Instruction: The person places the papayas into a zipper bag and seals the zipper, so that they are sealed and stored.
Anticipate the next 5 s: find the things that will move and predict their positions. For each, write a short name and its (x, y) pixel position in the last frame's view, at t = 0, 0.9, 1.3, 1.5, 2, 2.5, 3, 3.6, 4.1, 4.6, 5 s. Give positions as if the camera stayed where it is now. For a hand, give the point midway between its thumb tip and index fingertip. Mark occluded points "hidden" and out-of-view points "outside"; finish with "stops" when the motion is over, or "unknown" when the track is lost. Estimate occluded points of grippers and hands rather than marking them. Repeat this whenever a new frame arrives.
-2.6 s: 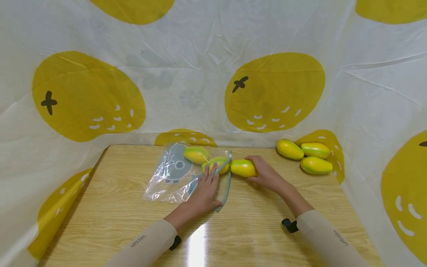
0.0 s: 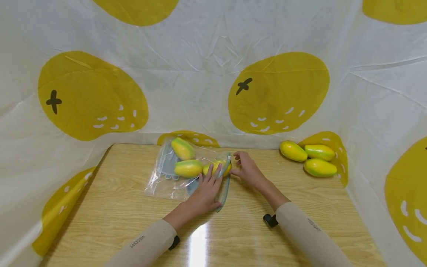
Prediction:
yellow-green papaya: (320, 168) (320, 168) (320, 168) (320, 168) (320, 168) (318, 167) (318, 168) (315, 171) (301, 173) (273, 175) (255, 175)
right hand: (236, 164) (234, 163) (233, 162) (240, 163) (281, 161) (317, 161) (324, 168) (323, 172) (308, 172) (282, 175) (262, 174)

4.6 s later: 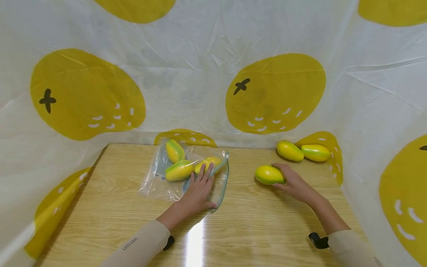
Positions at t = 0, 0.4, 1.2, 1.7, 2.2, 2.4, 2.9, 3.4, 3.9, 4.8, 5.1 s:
yellow-green papaya: (270, 175) (252, 175) (228, 181) (223, 183) (218, 182) (216, 182) (210, 180) (206, 179) stops
right hand: (278, 175) (259, 174) (237, 180) (233, 180) (229, 183) (229, 182) (229, 180) (229, 179) (252, 171) (296, 149) (295, 149)

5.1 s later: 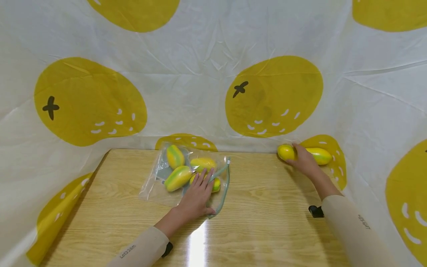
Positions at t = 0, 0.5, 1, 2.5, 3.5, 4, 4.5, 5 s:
yellow-green papaya: (206, 182) (206, 182) (206, 182) (206, 182) (206, 182) (197, 179) (192, 177) (190, 176)
yellow-green papaya: (288, 154) (288, 155) (289, 157) (259, 175) (235, 185) (230, 190) (225, 187) (220, 183)
right hand: (295, 152) (294, 155) (295, 156) (267, 176) (241, 185) (236, 188) (234, 185) (232, 179)

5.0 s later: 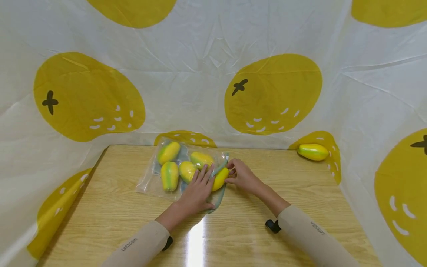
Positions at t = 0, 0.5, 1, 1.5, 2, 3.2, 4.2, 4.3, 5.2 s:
yellow-green papaya: (313, 152) (313, 152) (313, 152) (313, 152) (312, 152) (311, 158) (304, 164) (303, 166) (264, 175)
right hand: (230, 175) (229, 173) (238, 168) (275, 160) (311, 150) (320, 157) (313, 164) (310, 166) (272, 175)

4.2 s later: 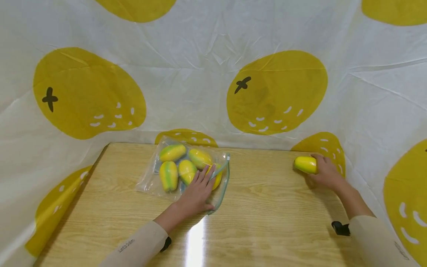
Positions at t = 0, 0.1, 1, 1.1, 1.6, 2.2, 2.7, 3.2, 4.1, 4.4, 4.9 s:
yellow-green papaya: (169, 176) (169, 176) (169, 176) (169, 176) (169, 176) (165, 177) (162, 176) (162, 175) (156, 176) stops
yellow-green papaya: (200, 158) (200, 158) (200, 158) (200, 158) (200, 158) (197, 158) (195, 158) (195, 158) (188, 155) stops
yellow-green papaya: (188, 172) (188, 172) (188, 172) (188, 172) (188, 172) (184, 173) (181, 172) (180, 171) (175, 171) stops
yellow-green papaya: (214, 177) (214, 177) (214, 177) (214, 177) (214, 177) (207, 174) (201, 176) (198, 177) (193, 177) stops
yellow-green papaya: (307, 165) (305, 166) (266, 175) (261, 175) (241, 179) (231, 180) (226, 182) (223, 184) (215, 180) (214, 178) (213, 177)
right hand: (316, 165) (313, 167) (274, 175) (270, 176) (251, 179) (241, 179) (235, 181) (233, 181) (231, 171) (231, 170) (233, 167)

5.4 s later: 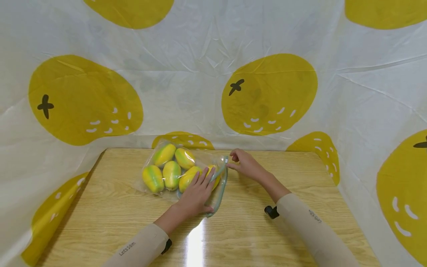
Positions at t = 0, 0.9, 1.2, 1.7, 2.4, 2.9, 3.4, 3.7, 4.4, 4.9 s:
right hand: (232, 161) (231, 165) (231, 164) (231, 162) (229, 160) (228, 159) (227, 158) (227, 158) (226, 166) (226, 176)

